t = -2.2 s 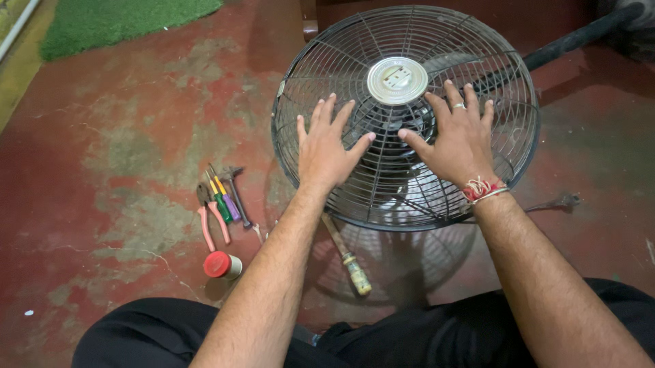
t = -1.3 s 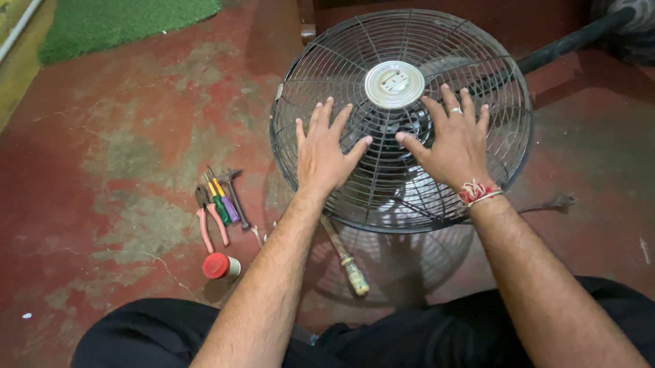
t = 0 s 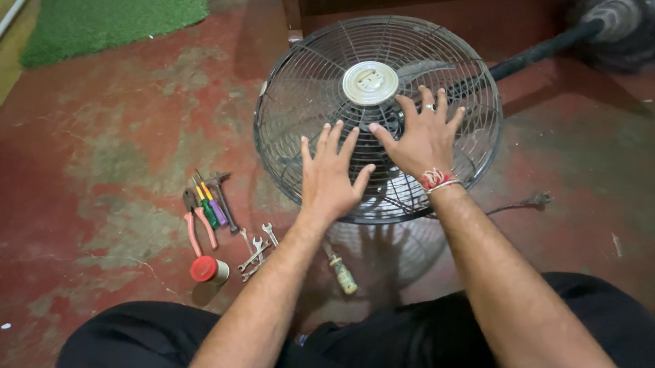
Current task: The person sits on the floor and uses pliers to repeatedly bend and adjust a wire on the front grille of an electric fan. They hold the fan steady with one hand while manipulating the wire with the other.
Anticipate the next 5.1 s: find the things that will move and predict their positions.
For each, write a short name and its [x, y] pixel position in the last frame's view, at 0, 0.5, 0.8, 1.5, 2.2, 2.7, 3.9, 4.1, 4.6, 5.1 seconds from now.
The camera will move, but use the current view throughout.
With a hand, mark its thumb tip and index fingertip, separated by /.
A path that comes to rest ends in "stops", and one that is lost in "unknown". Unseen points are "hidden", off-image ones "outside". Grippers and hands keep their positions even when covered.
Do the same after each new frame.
left hand: [372, 169]/[354, 128] [354, 161]/[342, 121] [349, 161]/[336, 120] [326, 180]/[306, 135] [328, 181]/[300, 133] [325, 181]/[299, 135] [215, 209]/[214, 204] [214, 201]/[212, 200] [211, 209]/[211, 211] [219, 225]/[220, 231]
right hand: [372, 129]/[400, 97] [360, 122]/[392, 95] [358, 121]/[389, 96] [367, 166]/[386, 128] [359, 164]/[372, 129] [355, 163]/[371, 130] [247, 226]/[248, 214] [237, 226]/[240, 219] [219, 227]/[227, 220] [221, 232]/[221, 224]

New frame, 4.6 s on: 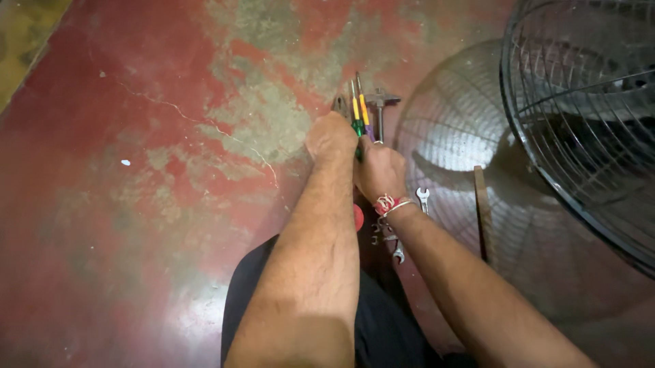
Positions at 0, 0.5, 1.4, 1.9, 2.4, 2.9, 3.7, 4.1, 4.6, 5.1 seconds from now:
pliers with pink handles: [343, 123] [333, 133] [455, 211] [512, 273] [493, 244] [494, 239] [485, 225] [470, 236] [489, 244] [497, 236]
left hand: [341, 126]/[337, 127] [343, 148]/[339, 154] [426, 183]/[409, 197] [488, 146]/[475, 159] [467, 131]/[464, 144] [462, 142]/[489, 98] stops
right hand: [351, 155]/[361, 150] [349, 161]/[353, 152] [448, 194]/[431, 195] [475, 262]/[487, 258] [477, 242]/[459, 222] [481, 232]/[455, 209] [456, 225]/[463, 223] [453, 237]/[441, 223] [484, 235]/[451, 225] [495, 224]/[454, 210]

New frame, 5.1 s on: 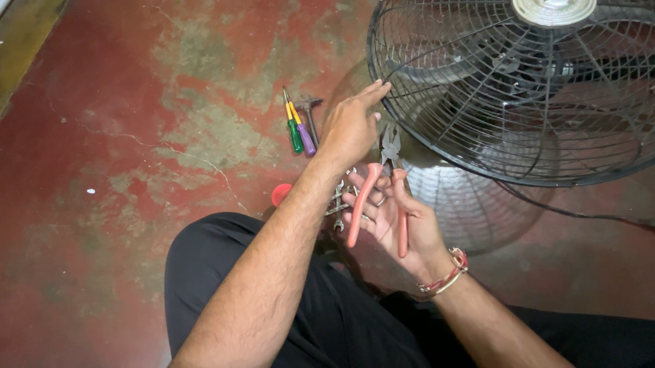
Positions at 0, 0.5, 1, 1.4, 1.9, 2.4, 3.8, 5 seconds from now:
left hand: [374, 118]/[388, 85] [374, 118]/[388, 87] [373, 120]/[387, 87] [374, 121]/[387, 87] [374, 121]/[385, 87] [373, 121]/[386, 87] [376, 119]/[374, 112] [392, 124]/[392, 128]
right hand: [402, 175]/[371, 170] [400, 176]/[390, 190] [396, 176]/[381, 184] [391, 184]/[369, 191] [382, 188]/[369, 180] [380, 186]/[375, 187] [386, 189]/[373, 184] [374, 200]/[370, 194]

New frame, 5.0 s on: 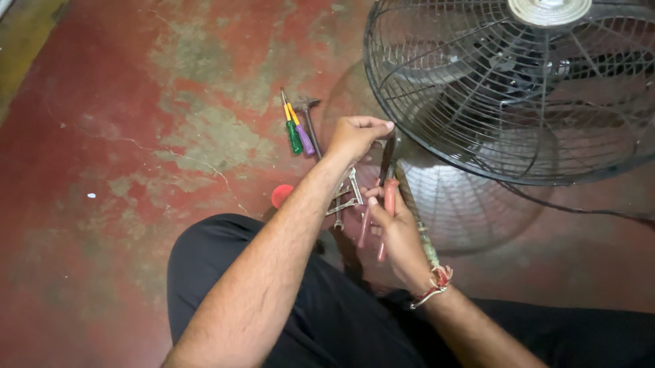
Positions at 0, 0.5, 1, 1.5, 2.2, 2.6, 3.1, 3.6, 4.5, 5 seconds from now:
pliers with pink handles: [387, 184] [407, 194] [601, 80] [624, 74] outside outside [474, 152] [394, 182] stops
left hand: [390, 125]/[389, 129] [377, 102]/[369, 103] [442, 56]/[408, 7] [436, 62]/[416, 19] [436, 76]/[426, 45] [423, 79]/[423, 50] [387, 116]/[389, 94] [380, 130]/[377, 129] [385, 124]/[381, 126] [398, 127]/[396, 130]
right hand: [373, 200]/[369, 195] [388, 208]/[397, 199] [558, 113]/[580, 104] [581, 104]/[603, 92] [627, 91]/[641, 73] [621, 93]/[636, 74] [453, 169]/[442, 162] [394, 188]/[379, 181] [391, 192]/[373, 188] [392, 192]/[373, 195]

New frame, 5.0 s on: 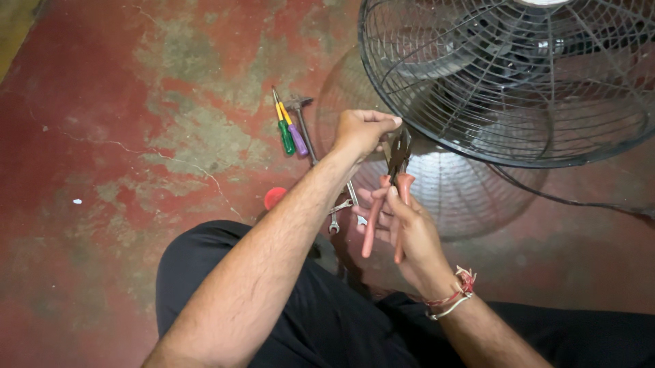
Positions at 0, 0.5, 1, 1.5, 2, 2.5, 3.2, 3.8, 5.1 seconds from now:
pliers with pink handles: [394, 182] [394, 183] [383, 178] [357, 154] [332, 142] [347, 150] [344, 151] [345, 144] [355, 160]
left hand: [398, 120]/[396, 123] [394, 120]/[394, 122] [381, 115]/[376, 130] [371, 159]/[360, 156] [348, 157]/[324, 145] [352, 171]/[335, 155] [341, 165]/[336, 155] [348, 162]/[335, 143] [370, 169]/[360, 174]
right hand: [394, 188]/[374, 191] [392, 190]/[373, 191] [370, 187]/[360, 187] [336, 204]/[347, 192] [445, 133]/[451, 126] [461, 126]/[498, 98] stops

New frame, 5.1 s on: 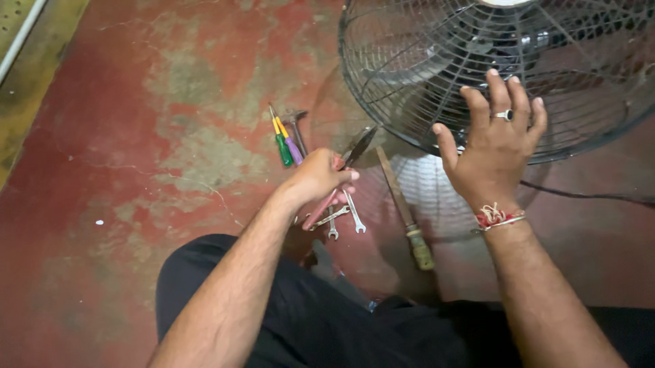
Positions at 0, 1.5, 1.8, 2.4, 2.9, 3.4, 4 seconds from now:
pliers with pink handles: [342, 167] [351, 165] [355, 175] [367, 180] [359, 176] [347, 162] [355, 172]
left hand: [356, 175]/[348, 180] [362, 174]/[348, 175] [368, 177]/[367, 185] [378, 167]/[388, 180] [378, 166]/[377, 181] [356, 168]/[347, 171] [370, 168]/[365, 180]

